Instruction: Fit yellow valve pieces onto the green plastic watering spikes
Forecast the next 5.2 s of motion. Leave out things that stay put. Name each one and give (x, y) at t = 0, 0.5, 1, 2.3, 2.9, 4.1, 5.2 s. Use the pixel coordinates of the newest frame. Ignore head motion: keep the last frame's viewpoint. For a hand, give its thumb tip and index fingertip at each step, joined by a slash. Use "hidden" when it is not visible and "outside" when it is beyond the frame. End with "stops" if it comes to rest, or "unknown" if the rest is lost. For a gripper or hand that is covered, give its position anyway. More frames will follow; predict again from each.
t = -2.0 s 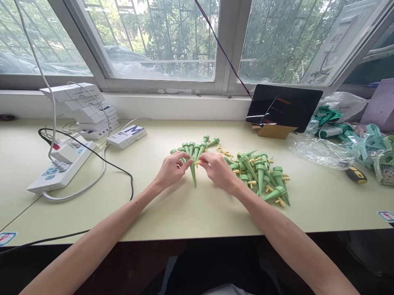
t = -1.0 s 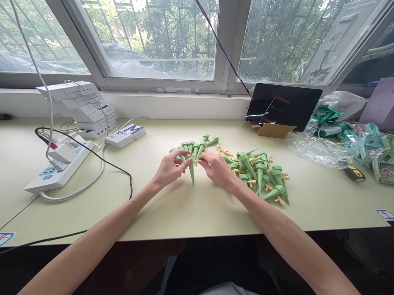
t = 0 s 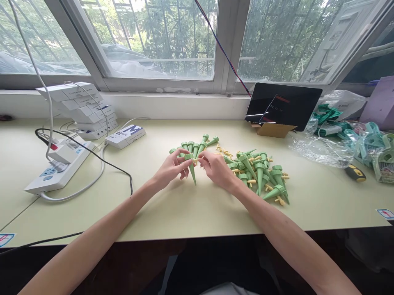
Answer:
right hand: (200, 160)/(198, 163) (199, 159)/(199, 166) (199, 159)/(204, 170) (197, 161)/(197, 163) (198, 160)/(198, 165) (198, 159)/(203, 170) (200, 157)/(200, 165)

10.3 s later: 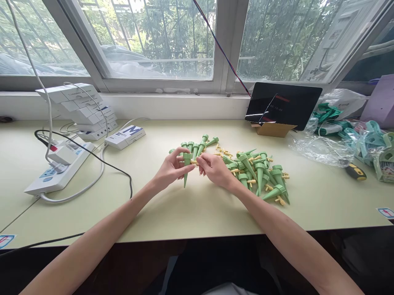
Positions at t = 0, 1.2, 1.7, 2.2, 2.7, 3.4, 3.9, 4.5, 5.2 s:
right hand: (196, 158)/(201, 170) (195, 161)/(196, 164) (197, 158)/(202, 171) (195, 161)/(198, 167) (196, 159)/(201, 170) (197, 161)/(198, 166) (198, 160)/(200, 169) stops

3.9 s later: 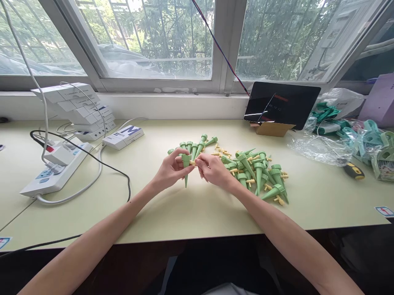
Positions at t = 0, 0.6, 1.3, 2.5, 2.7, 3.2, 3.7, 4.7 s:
green watering spike: (186, 168) (186, 169) (187, 168) (186, 171) (188, 172) (188, 171) (195, 153) (223, 146)
yellow valve piece: (193, 163) (193, 163) (193, 162) (196, 164) (197, 164) (199, 163) (210, 147) hidden
left hand: (196, 169)/(190, 157) (196, 167)/(190, 157) (191, 160)/(189, 156) (194, 163)/(192, 163) (194, 164)/(193, 165) (192, 161)/(190, 159) (186, 156)/(189, 161) (192, 165)/(193, 171)
right hand: (197, 160)/(199, 169) (196, 160)/(199, 169) (194, 157)/(200, 168) (189, 171)/(187, 157) (190, 170)/(188, 159) (191, 165)/(191, 160) (200, 149)/(202, 145) (223, 144)/(220, 143)

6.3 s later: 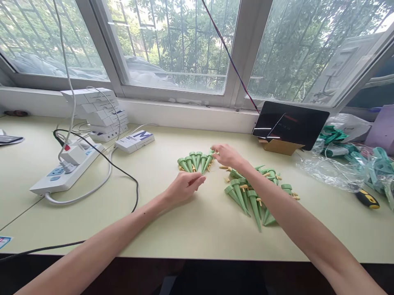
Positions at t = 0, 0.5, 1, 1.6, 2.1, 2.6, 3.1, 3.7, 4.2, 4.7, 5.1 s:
green watering spike: (208, 162) (208, 163) (211, 161) (206, 182) (206, 185) (204, 182) (204, 176) (202, 174) (201, 173) (202, 173) (206, 177)
left hand: (203, 178)/(199, 188) (204, 179)/(198, 190) (204, 177)/(200, 188) (206, 175)/(207, 169) (207, 177)/(208, 175) (206, 175)/(205, 172) (203, 170)/(200, 166) (201, 166)/(196, 163) (198, 163)/(195, 169) (198, 162)/(196, 171) (200, 164)/(197, 173)
right hand: (213, 154)/(211, 152) (209, 155)/(207, 153) (214, 152)/(209, 151) (210, 172)/(199, 169) (210, 177)/(198, 172) (211, 173)/(201, 168) (213, 167)/(209, 164) (207, 165)/(208, 168) (207, 167)/(208, 169) (209, 165)/(210, 168) (214, 168)/(210, 169)

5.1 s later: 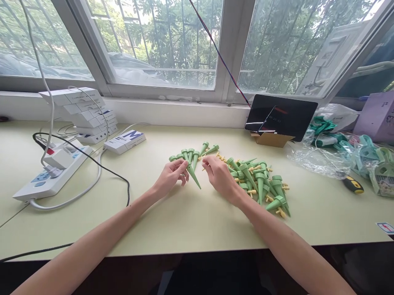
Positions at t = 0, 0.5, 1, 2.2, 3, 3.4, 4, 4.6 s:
yellow valve piece: (204, 167) (197, 170) (199, 171) (199, 173) (199, 170) (197, 173) (197, 171) (199, 170)
left hand: (190, 162)/(188, 171) (191, 162)/(189, 172) (193, 165)/(191, 174) (195, 168)/(192, 169) (196, 170)/(194, 168) (196, 171)/(194, 170) (196, 172)/(195, 172) (193, 169)/(193, 169)
right hand: (205, 164)/(201, 166) (200, 170)/(193, 173) (202, 169)/(198, 169) (200, 171)/(197, 170) (199, 172)/(197, 171) (198, 174)/(198, 178) (201, 173)/(197, 176) (202, 172)/(201, 172)

